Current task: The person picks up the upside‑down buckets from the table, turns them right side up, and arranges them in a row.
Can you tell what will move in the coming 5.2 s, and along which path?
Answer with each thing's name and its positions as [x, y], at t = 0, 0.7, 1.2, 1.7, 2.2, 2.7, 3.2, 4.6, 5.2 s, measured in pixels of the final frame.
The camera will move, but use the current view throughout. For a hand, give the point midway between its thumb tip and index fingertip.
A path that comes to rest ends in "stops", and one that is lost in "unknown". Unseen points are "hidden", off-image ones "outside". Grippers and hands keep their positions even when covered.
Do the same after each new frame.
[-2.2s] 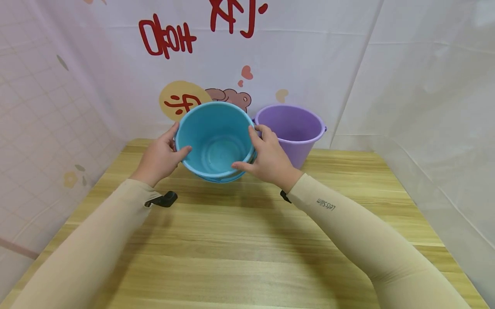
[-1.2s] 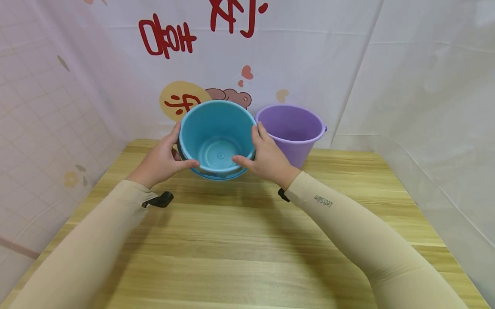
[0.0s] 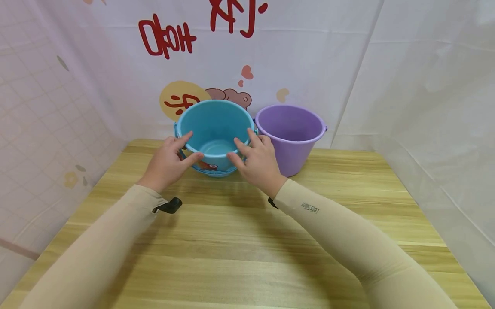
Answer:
left hand: [197, 145] [198, 137] [197, 134] [196, 132] [198, 130] [200, 129] [201, 129] [200, 126] [201, 132]
right hand: [232, 147] [231, 140] [230, 137] [229, 134] [232, 132] [233, 130] [234, 129] [235, 130] [238, 136]

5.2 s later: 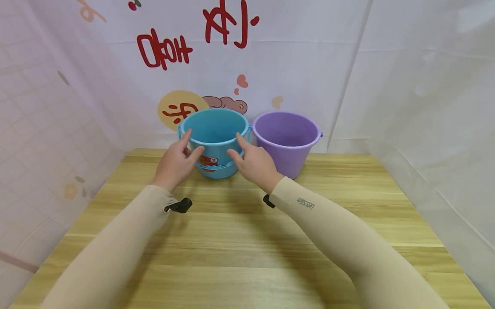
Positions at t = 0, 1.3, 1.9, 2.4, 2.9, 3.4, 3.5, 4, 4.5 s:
left hand: [197, 138] [231, 182] [238, 185] [240, 185] unknown
right hand: [233, 141] [270, 179] [268, 183] stops

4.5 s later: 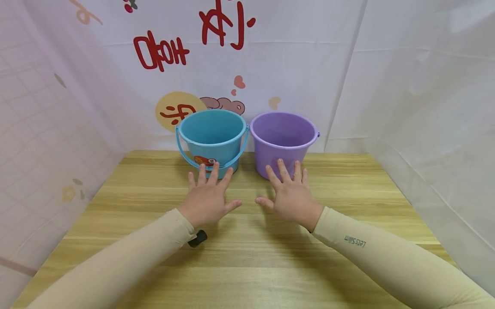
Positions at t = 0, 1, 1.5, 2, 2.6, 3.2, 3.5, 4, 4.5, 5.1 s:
blue plastic bucket: [212, 143] [213, 143] [204, 128] [202, 146] [203, 151] [205, 159] [203, 159] [205, 159] [213, 159] [218, 172]
purple plastic bucket: [282, 144] [282, 144] [292, 137] [292, 152] [289, 155] [289, 157] [290, 158] [291, 158] [292, 158] [295, 160]
left hand: [237, 185] [219, 150] [175, 138] [175, 151] [183, 166] [170, 165] [170, 162] [169, 164] [203, 142] [208, 152]

